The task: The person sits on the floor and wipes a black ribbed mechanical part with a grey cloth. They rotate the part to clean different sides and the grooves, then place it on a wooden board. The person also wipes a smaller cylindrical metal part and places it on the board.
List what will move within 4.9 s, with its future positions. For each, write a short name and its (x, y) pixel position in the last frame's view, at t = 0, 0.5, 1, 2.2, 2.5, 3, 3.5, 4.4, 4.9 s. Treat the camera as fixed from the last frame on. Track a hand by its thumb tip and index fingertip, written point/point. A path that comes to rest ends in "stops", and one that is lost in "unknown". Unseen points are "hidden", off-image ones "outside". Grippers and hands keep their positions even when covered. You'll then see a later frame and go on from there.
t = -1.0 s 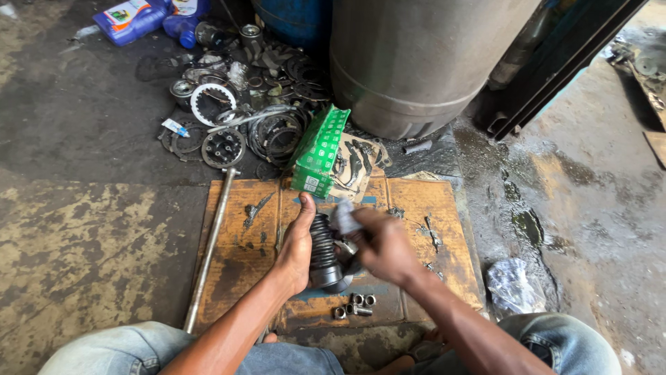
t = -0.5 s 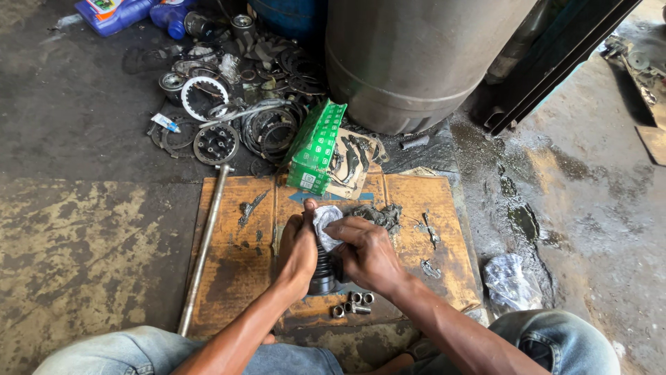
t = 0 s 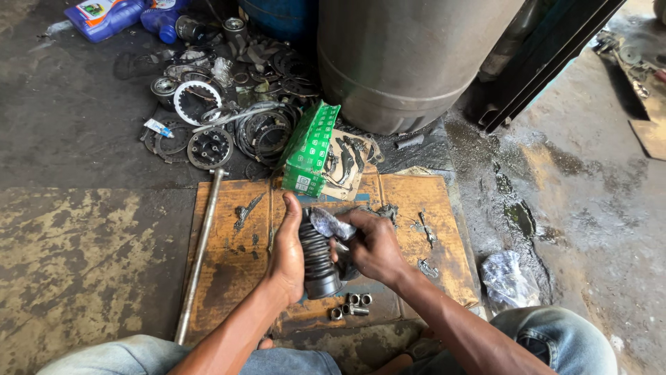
grey cloth: (330, 224) (332, 227) (326, 232) (325, 228) (344, 219) (334, 228) (347, 218) (338, 233) (346, 219)
left hand: (287, 197)/(324, 225) (313, 216)/(312, 216) (309, 207)/(303, 218) (312, 227)/(312, 225) (319, 208)/(324, 215) (319, 223)/(315, 219) (323, 214)/(324, 211) (327, 210)/(329, 224) (319, 210)/(325, 217)
right hand: (359, 241)/(337, 228) (327, 245)/(326, 244) (325, 250)/(318, 241) (331, 244)/(326, 238) (343, 226)/(340, 225) (333, 243)/(331, 242) (348, 231)/(343, 227) (343, 248)/(339, 244) (352, 233)/(348, 232)

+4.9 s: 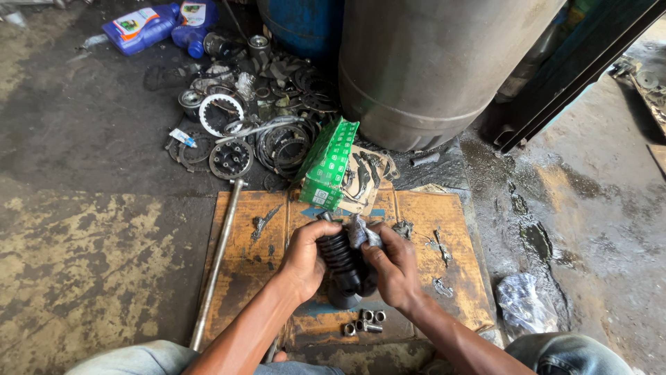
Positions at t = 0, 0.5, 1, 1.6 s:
grey cloth: (361, 233) (349, 247) (369, 239) (355, 236)
left hand: (335, 224)/(341, 230) (343, 231)/(321, 222) (343, 224)/(340, 223) (331, 215)/(337, 220)
right hand: (368, 248)/(363, 247) (355, 263)/(352, 260) (378, 237)/(373, 240) (361, 252)/(357, 252)

